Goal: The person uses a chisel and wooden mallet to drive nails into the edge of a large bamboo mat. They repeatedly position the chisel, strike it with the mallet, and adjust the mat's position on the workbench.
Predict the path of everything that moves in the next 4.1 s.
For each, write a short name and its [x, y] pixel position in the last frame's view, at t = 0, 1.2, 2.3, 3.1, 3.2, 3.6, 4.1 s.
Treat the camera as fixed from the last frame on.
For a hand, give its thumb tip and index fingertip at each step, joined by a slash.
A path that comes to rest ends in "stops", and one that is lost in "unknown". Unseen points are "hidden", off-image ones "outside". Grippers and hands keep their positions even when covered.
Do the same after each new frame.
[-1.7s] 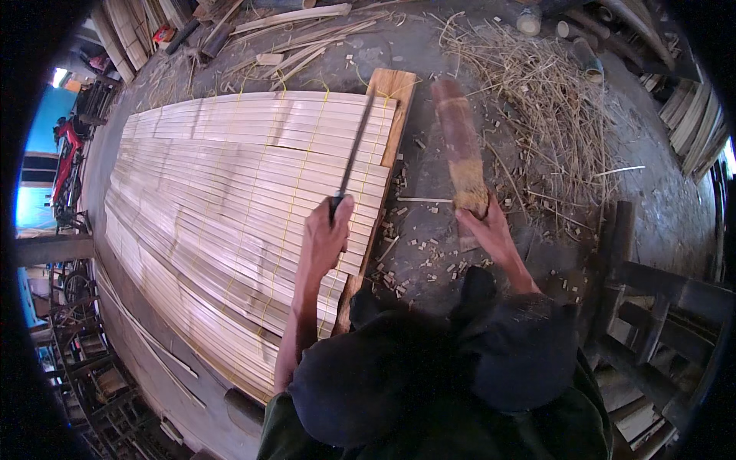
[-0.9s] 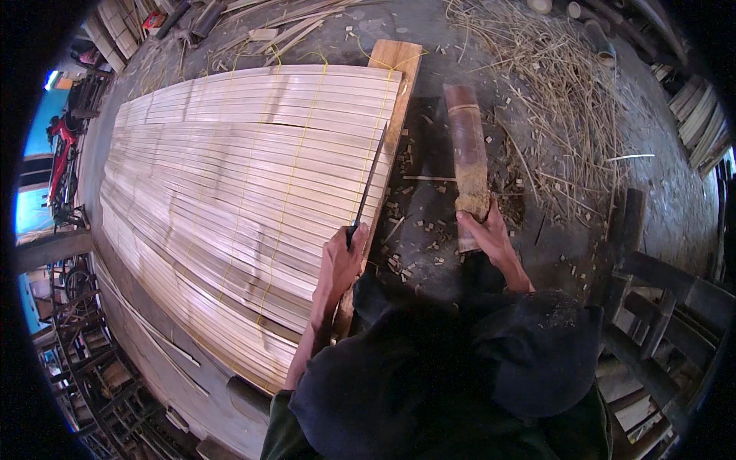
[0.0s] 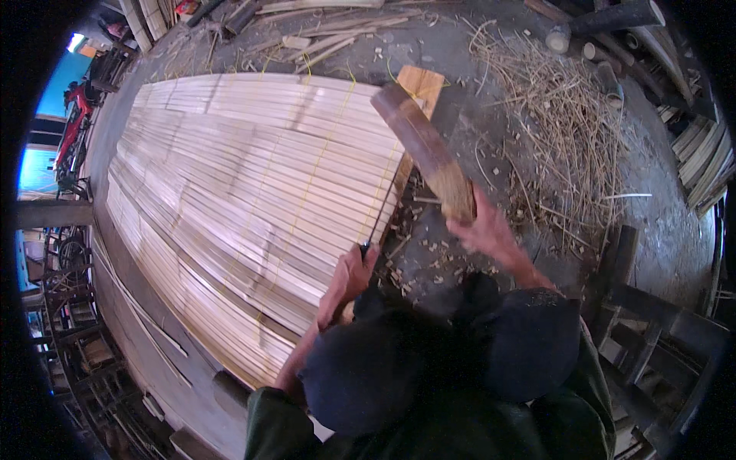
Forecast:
long dark machete: [381, 210] [380, 219] [381, 224] [370, 241] [367, 246] [377, 234] [361, 253]
thick bamboo mallet: [425, 149] [426, 141] [434, 138] [484, 127] [414, 186] [432, 141] [616, 150]
left hand: [375, 246]/[363, 258] [373, 263]/[357, 268] [375, 273]/[357, 277] [364, 274]/[356, 283] [361, 281]/[351, 289] [372, 283]/[354, 285] [355, 290]/[343, 302]
right hand: [455, 216]/[476, 173] [447, 219]/[472, 174] [447, 222]/[472, 177] [469, 206]/[499, 156] [452, 246]/[467, 201] [452, 227]/[478, 180] [496, 184]/[542, 134]

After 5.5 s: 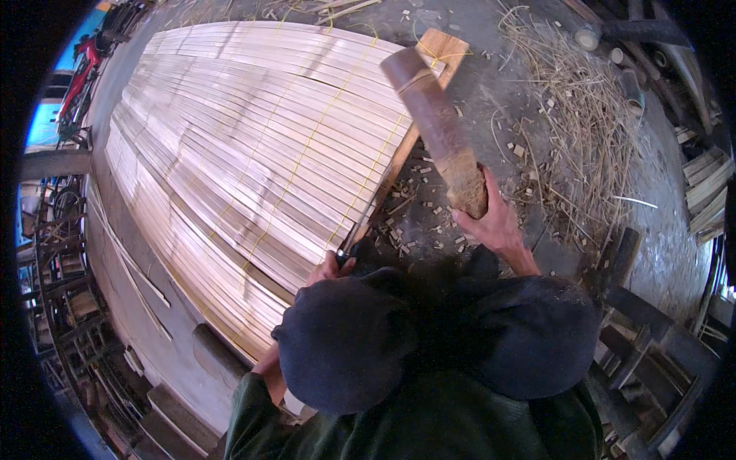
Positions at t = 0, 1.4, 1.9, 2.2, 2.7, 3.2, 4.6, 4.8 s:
long dark machete: [363, 219] [370, 218] [352, 229] [347, 236] [347, 244] [341, 248] [337, 259] [336, 264]
thick bamboo mallet: [436, 129] [469, 76] [655, 102] [389, 167] [429, 112] [389, 186] [376, 160] [464, 99]
left hand: [353, 260]/[337, 262] [356, 260]/[344, 268] [339, 271]/[329, 280] [335, 274]/[326, 288] [334, 284]/[325, 296] [331, 281]/[322, 292] [325, 296]/[317, 303] [325, 296]/[317, 303]
right hand: [457, 213]/[482, 165] [471, 174]/[515, 117] [521, 146]/[579, 98] [440, 240]/[451, 183] [447, 206]/[477, 151] [447, 216]/[469, 160] [430, 235]/[443, 170] [436, 230]/[457, 159]

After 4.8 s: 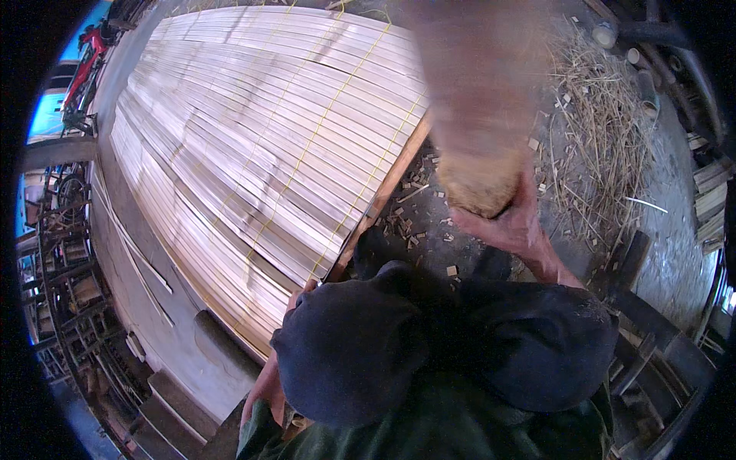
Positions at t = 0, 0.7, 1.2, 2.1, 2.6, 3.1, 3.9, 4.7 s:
long dark machete: [342, 254] [337, 259] [473, 167] [490, 179] stops
thick bamboo mallet: [481, 86] [495, 133] [574, 151] [578, 158] stops
large bamboo slat mat: [253, 140] [253, 140] [253, 140] [253, 140] [207, 185] [194, 149] [253, 92] [306, 67]
left hand: [329, 287]/[320, 294] [324, 289]/[315, 295] [452, 210]/[431, 204] [334, 276]/[314, 258] [338, 276]/[316, 255] [359, 255]/[324, 220] [392, 208]/[396, 165] [413, 143]/[405, 105]
right hand: [448, 222]/[472, 148] [503, 208]/[534, 170] [561, 205]/[593, 187] [398, 196]/[391, 201] [389, 180]/[378, 193] [398, 85]/[405, 85] [497, 51]/[490, 56] [472, 15]/[468, 23]

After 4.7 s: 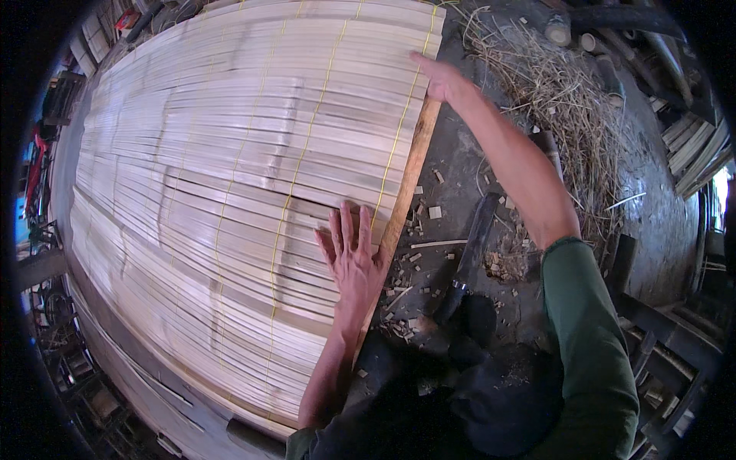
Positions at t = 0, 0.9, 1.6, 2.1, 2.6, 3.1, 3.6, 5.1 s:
long dark machete: [474, 251] [474, 251] [474, 251] [474, 251] [474, 251] [418, 278] [397, 203] [396, 202]
thick bamboo mallet: [551, 167] [551, 167] [551, 167] [551, 167] [542, 188] [529, 212] [518, 210] [515, 209]
large bamboo slat mat: [236, 190] [216, 254] [212, 224] [219, 222] stops
left hand: [379, 244]/[360, 208] [350, 329]/[317, 303] [345, 247]/[321, 218] [355, 259]/[337, 231] [452, 301]/[438, 274] [424, 290]/[408, 285] [384, 244]/[374, 260] [384, 244]/[372, 262]
right hand: [405, 52]/[401, 61] [373, 154]/[373, 128] [403, 295]/[402, 281] [444, 316]/[440, 307] [540, 244]/[570, 220] [529, 247]/[538, 227] [513, 248]/[518, 229] [505, 248]/[516, 229]

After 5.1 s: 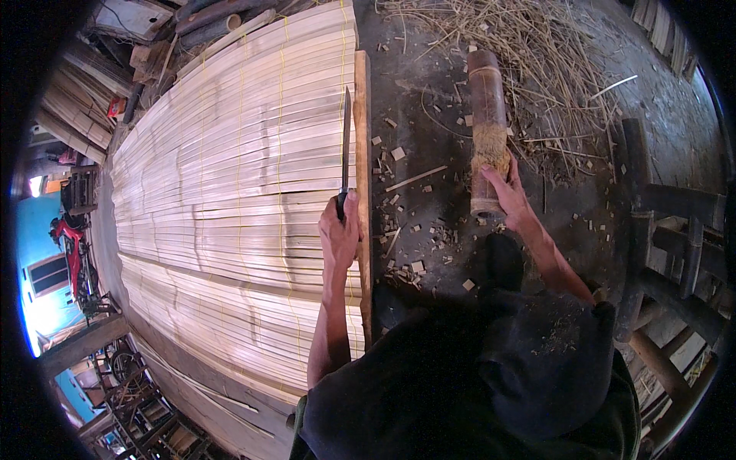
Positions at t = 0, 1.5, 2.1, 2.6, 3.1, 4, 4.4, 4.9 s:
long dark machete: [345, 152] [353, 156] [348, 155] [344, 172] [345, 171] [353, 179] [356, 175] [350, 199]
thick bamboo mallet: [489, 129] [401, 108] [442, 128] [419, 29] [389, 113] [358, 93] [393, 112] [403, 39]
left hand: [353, 192]/[355, 213] [362, 192]/[353, 203] [358, 193]/[352, 205] [357, 211]/[353, 225] [353, 208]/[349, 223] [364, 224]/[361, 235] [368, 224]/[356, 234] [357, 246]/[353, 255]
right hand: [484, 166]/[499, 148] [435, 175]/[449, 122] [463, 195]/[485, 146] [424, 117]/[473, 26] [428, 179]/[440, 124] [414, 167]/[432, 98] [433, 187]/[446, 130] [422, 145]/[462, 48]

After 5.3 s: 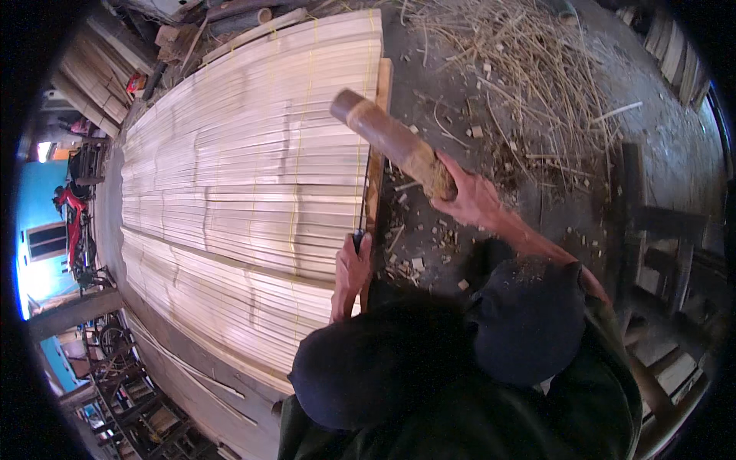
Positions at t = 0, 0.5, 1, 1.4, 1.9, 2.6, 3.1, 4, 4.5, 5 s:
long dark machete: [365, 193] [365, 202] [367, 212] [365, 213] [366, 219] [358, 233] [357, 243] [449, 221] stops
thick bamboo mallet: [393, 143] [405, 101] [393, 156] [407, 122] [487, 73] [403, 126] [393, 167] [516, 136] [522, 145] [522, 145]
large bamboo slat mat: [243, 195] [243, 195] [243, 195] [243, 195] [243, 195] [243, 195] [243, 195] [243, 195] [243, 195] [229, 255]
left hand: [370, 241]/[361, 245] [368, 247]/[361, 254] [371, 250]/[361, 256] [370, 255]/[359, 261] [365, 266]/[360, 273] [363, 276]/[356, 282] [359, 276]/[354, 284] [399, 264]/[372, 238] [378, 268]/[340, 239] [373, 301]/[329, 287]
right hand: [437, 202]/[443, 151] [442, 185]/[466, 123] [436, 211]/[440, 159] [440, 196]/[457, 142] [426, 180]/[468, 98] [443, 208]/[462, 147] [443, 229]/[450, 177] [523, 178]/[539, 149] [390, 184]/[389, 181] [376, 175]/[379, 182]

